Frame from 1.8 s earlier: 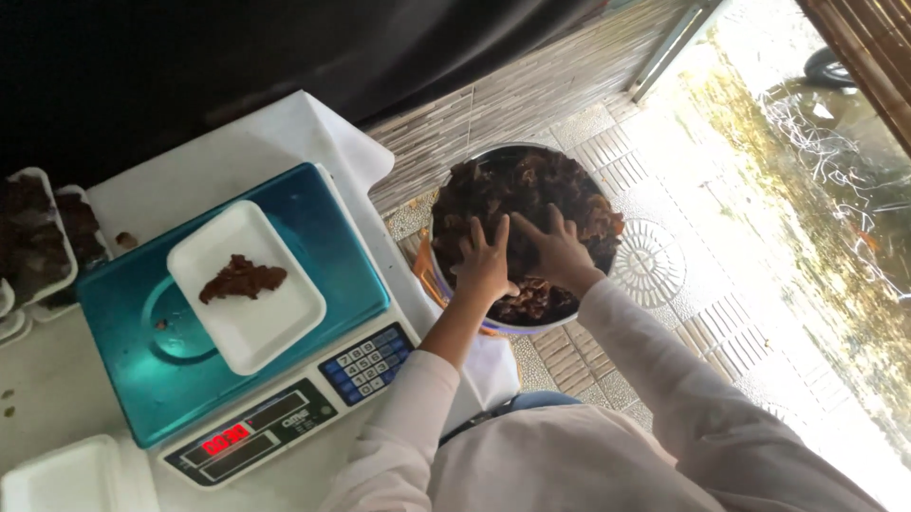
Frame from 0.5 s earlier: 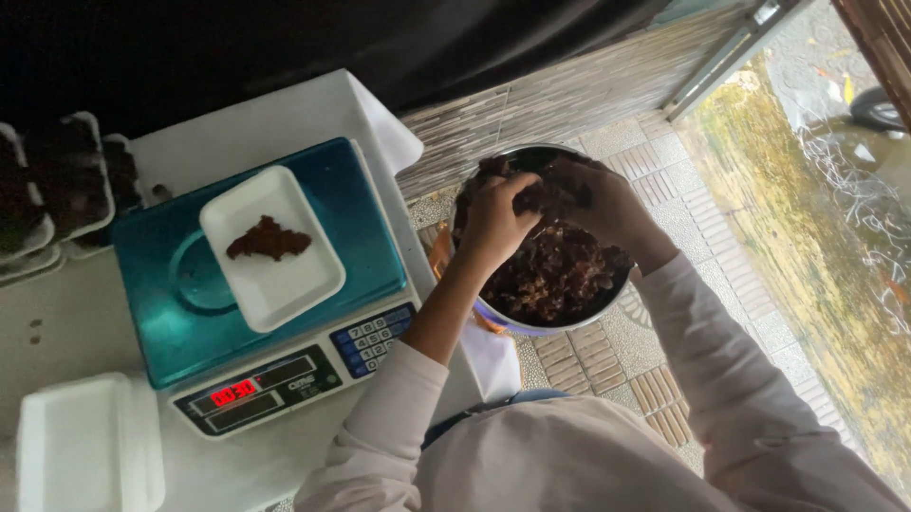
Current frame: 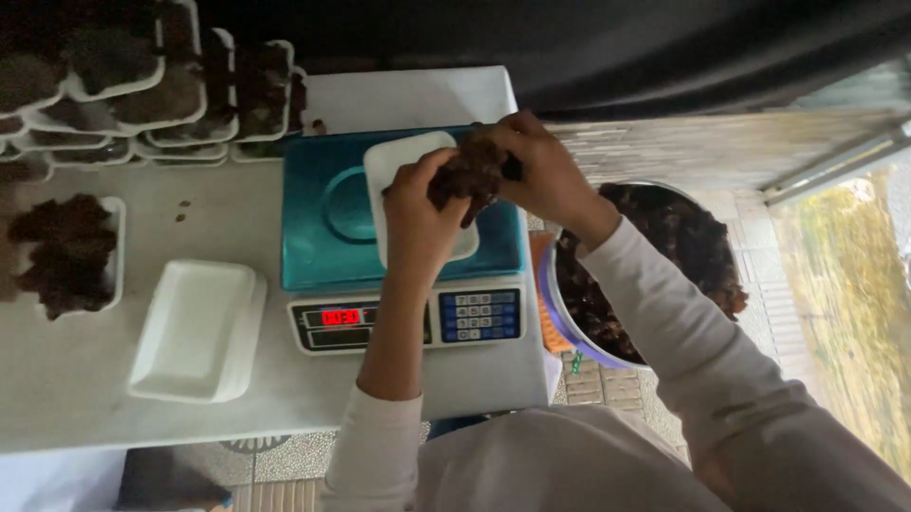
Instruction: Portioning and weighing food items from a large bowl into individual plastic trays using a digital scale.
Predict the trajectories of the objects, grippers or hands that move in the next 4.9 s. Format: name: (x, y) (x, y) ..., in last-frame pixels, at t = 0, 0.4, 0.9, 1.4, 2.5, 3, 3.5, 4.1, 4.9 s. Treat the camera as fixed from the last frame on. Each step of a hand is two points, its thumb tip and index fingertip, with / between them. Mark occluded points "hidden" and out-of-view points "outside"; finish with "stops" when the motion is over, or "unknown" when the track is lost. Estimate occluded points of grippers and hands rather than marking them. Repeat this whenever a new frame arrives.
large handful of dark wood ear mushrooms: (470, 174) (408, 192) (425, 204) (422, 199) (419, 200) (416, 198) (420, 200) (416, 201) (409, 194)
left hand: (464, 187)/(453, 148) (413, 219)/(389, 179) (441, 247)/(397, 177) (431, 242)/(379, 169) (408, 260)/(374, 216) (404, 243)/(400, 223) (388, 200)/(376, 186) (379, 206)/(374, 193) (366, 206)/(374, 197)
right hand: (483, 181)/(482, 151) (439, 206)/(400, 161) (470, 204)/(443, 139) (459, 212)/(461, 182) (441, 222)/(455, 153) (435, 221)/(451, 170) (434, 225)/(454, 166) (434, 222)/(456, 155) (453, 212)/(459, 186)

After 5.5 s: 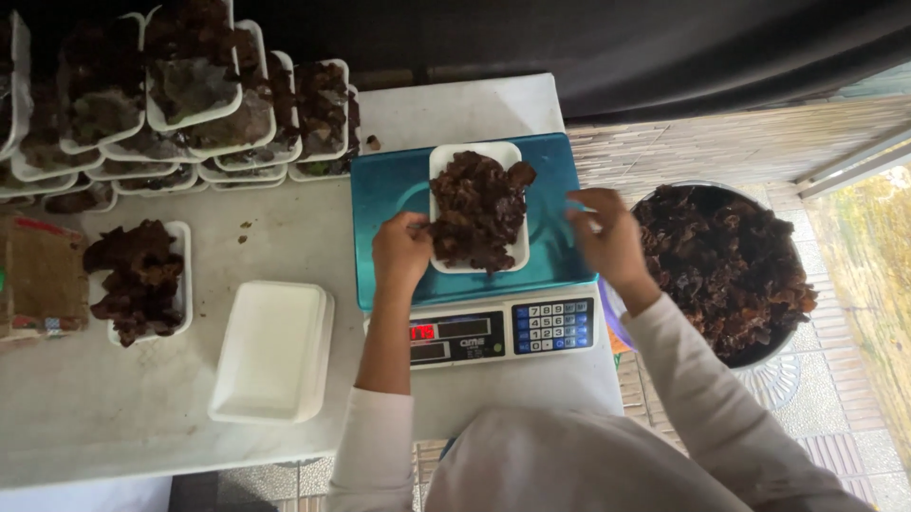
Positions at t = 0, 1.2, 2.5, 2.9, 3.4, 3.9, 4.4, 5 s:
small handful of dark wood ear mushrooms: hidden hidden (704, 273) (704, 259) (705, 243) (539, 169) (477, 166) (475, 167)
left hand: (425, 233)/(430, 221) (662, 283)/(655, 251) (700, 288)/(699, 267) (717, 276)/(704, 254) (718, 257)/(706, 235) (558, 193)/(534, 173) (486, 178)/(470, 163) (462, 199)/(449, 173)
right hand: (566, 214)/(563, 197) (759, 272)/(781, 250) (750, 267)/(747, 240) (771, 253)/(768, 224) (754, 250)/(752, 228) (722, 263)/(731, 250) (573, 181)/(567, 135) (497, 153)/(479, 133)

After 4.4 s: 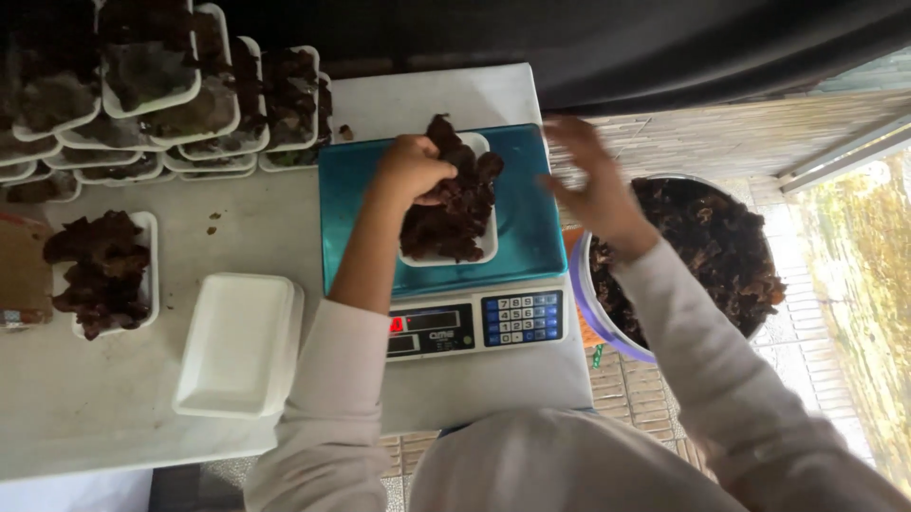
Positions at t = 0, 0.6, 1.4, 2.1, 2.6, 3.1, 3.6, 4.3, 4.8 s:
small handful of dark wood ear mushrooms: (450, 159) (444, 161) (439, 161) (434, 170) (428, 166) (428, 156) (436, 160) (442, 163) (444, 169)
left hand: (459, 173)/(443, 157) (430, 194)/(418, 167) (422, 214)/(412, 173) (419, 213)/(409, 174) (419, 217)/(394, 162) (385, 154)/(383, 147) (396, 142)/(396, 144) (415, 151)/(432, 126) (418, 158)/(432, 148)
right hand: (545, 177)/(537, 129) (470, 146)/(453, 125) (478, 151)/(453, 138) (474, 151)/(438, 142) (489, 127)/(451, 92) (481, 136)/(457, 109) (471, 151)/(444, 126) (475, 172)/(443, 134) (460, 182)/(443, 130)

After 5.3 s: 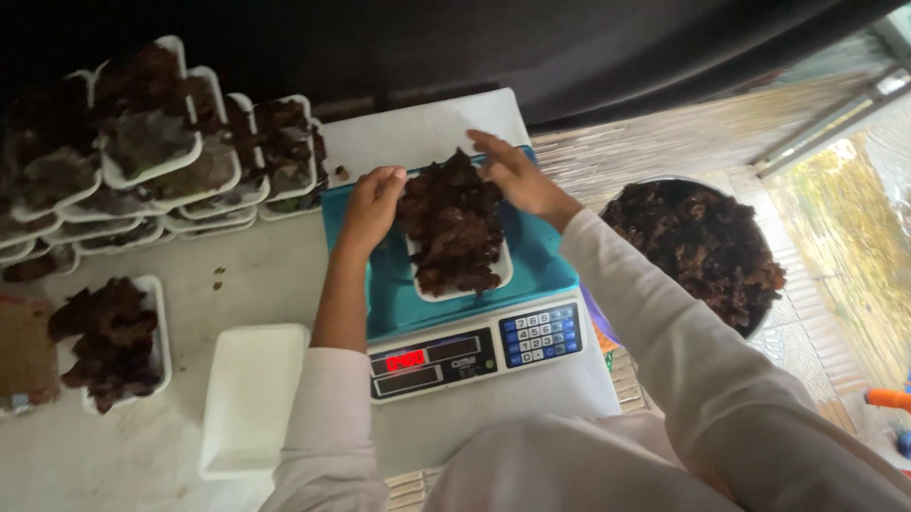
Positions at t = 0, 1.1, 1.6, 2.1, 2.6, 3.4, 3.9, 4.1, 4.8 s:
broad brown mushroom piece: hidden hidden hidden (446, 215) (434, 228) (346, 178) (351, 196) (414, 195) (510, 146)
left hand: (402, 170)/(407, 169) (341, 195)/(340, 179) (395, 203)/(387, 183) (442, 231)/(434, 200) (440, 245)/(426, 217) (342, 195)/(333, 191) (350, 205)/(340, 201) (400, 217)/(391, 207) (395, 186)/(391, 173)
right hand: (479, 174)/(460, 136) (479, 189)/(475, 174) (474, 215)/(474, 178) (524, 213)/(522, 188) (490, 218)/(486, 193) (493, 201)/(484, 184) (476, 200)/(463, 187) (465, 209)/(451, 183) (507, 130)/(503, 118)

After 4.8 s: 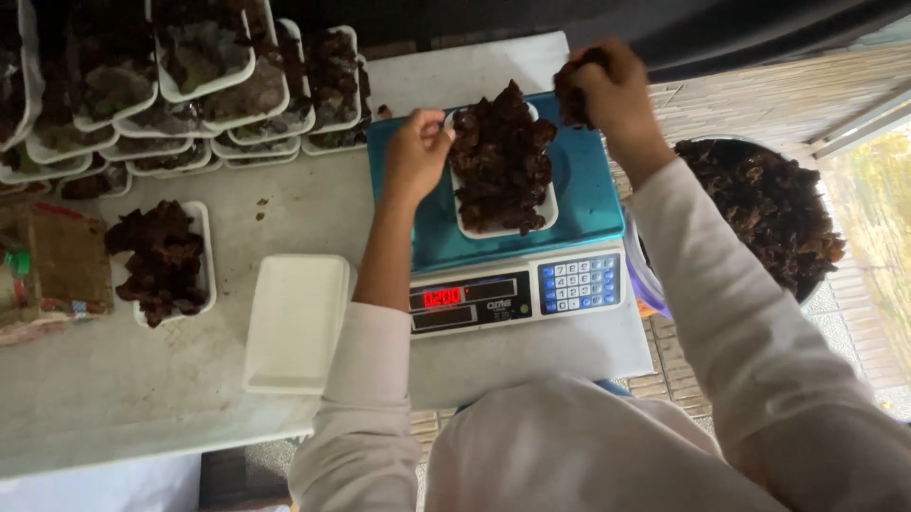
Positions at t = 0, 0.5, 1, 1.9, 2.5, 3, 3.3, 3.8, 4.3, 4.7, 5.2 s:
broad brown mushroom piece: (578, 90) (490, 128) (477, 130) (345, 180) (291, 300) (288, 308) stops
small dark mushroom piece: hidden hidden hidden hidden hidden hidden hidden hidden (682, 231) (676, 195) (494, 198)
small dark mushroom piece: hidden hidden hidden hidden hidden hidden hidden hidden hidden (681, 218) (632, 157)
left hand: (450, 130)/(446, 117) (472, 148)/(475, 115) (462, 142)/(458, 111) (359, 198)/(343, 176) (295, 312)/(275, 301) (528, 232)/(525, 208) (719, 285)/(708, 268) (676, 231)/(667, 227) (689, 237)/(674, 225) (666, 206)/(660, 185) (486, 202)/(491, 196)
right hand: (576, 72)/(573, 59) (516, 119)/(502, 101) (525, 107)/(508, 80) (415, 133)/(403, 90) (641, 133)/(635, 124) (820, 187)/(813, 188) (741, 221)/(748, 203) (742, 229)/(730, 220) (703, 221)/(702, 207) (674, 223)/(674, 216) (625, 158)/(621, 145)

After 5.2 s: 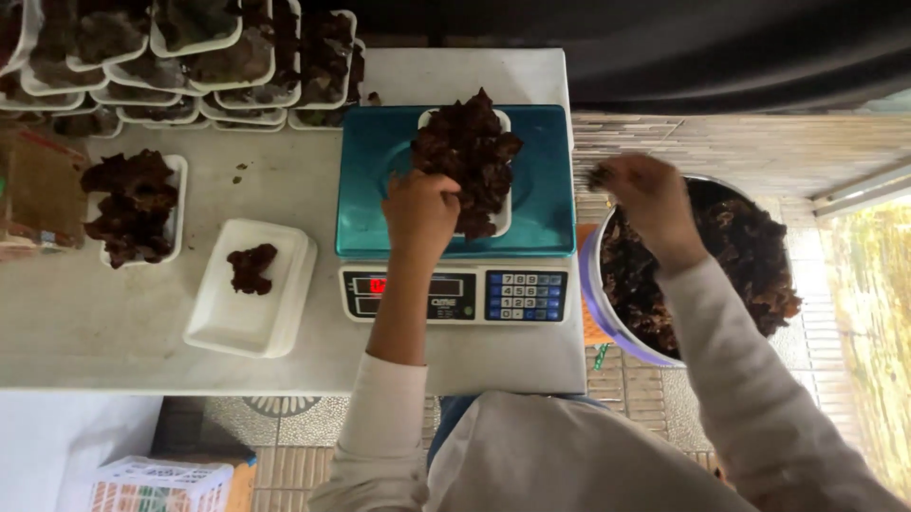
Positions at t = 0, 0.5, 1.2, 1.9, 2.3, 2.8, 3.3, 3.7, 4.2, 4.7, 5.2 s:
small dark mushroom piece: (598, 178) (472, 156) hidden hidden hidden hidden hidden hidden hidden hidden hidden
dark mushroom scrap: hidden hidden hidden hidden hidden (452, 149) (633, 144) (657, 266) hidden hidden hidden
left hand: (450, 197)/(455, 193) (375, 207)/(366, 183) (281, 185)/(285, 166) (272, 198)/(271, 185) (408, 217)/(410, 206) (371, 202)/(378, 191) (334, 195)/(340, 185) (322, 205)/(326, 192) (336, 201)/(340, 189) (395, 157)/(399, 139) (471, 112)/(471, 105)
right hand: (591, 178)/(590, 164) (473, 160)/(468, 151) (545, 102)/(533, 96) (521, 198)/(516, 194) (532, 166)/(528, 154) (447, 148)/(451, 150) (646, 121)/(650, 129) (648, 256)/(647, 256) (635, 191)/(634, 198) (469, 103)/(475, 80) (471, 118)/(475, 108)

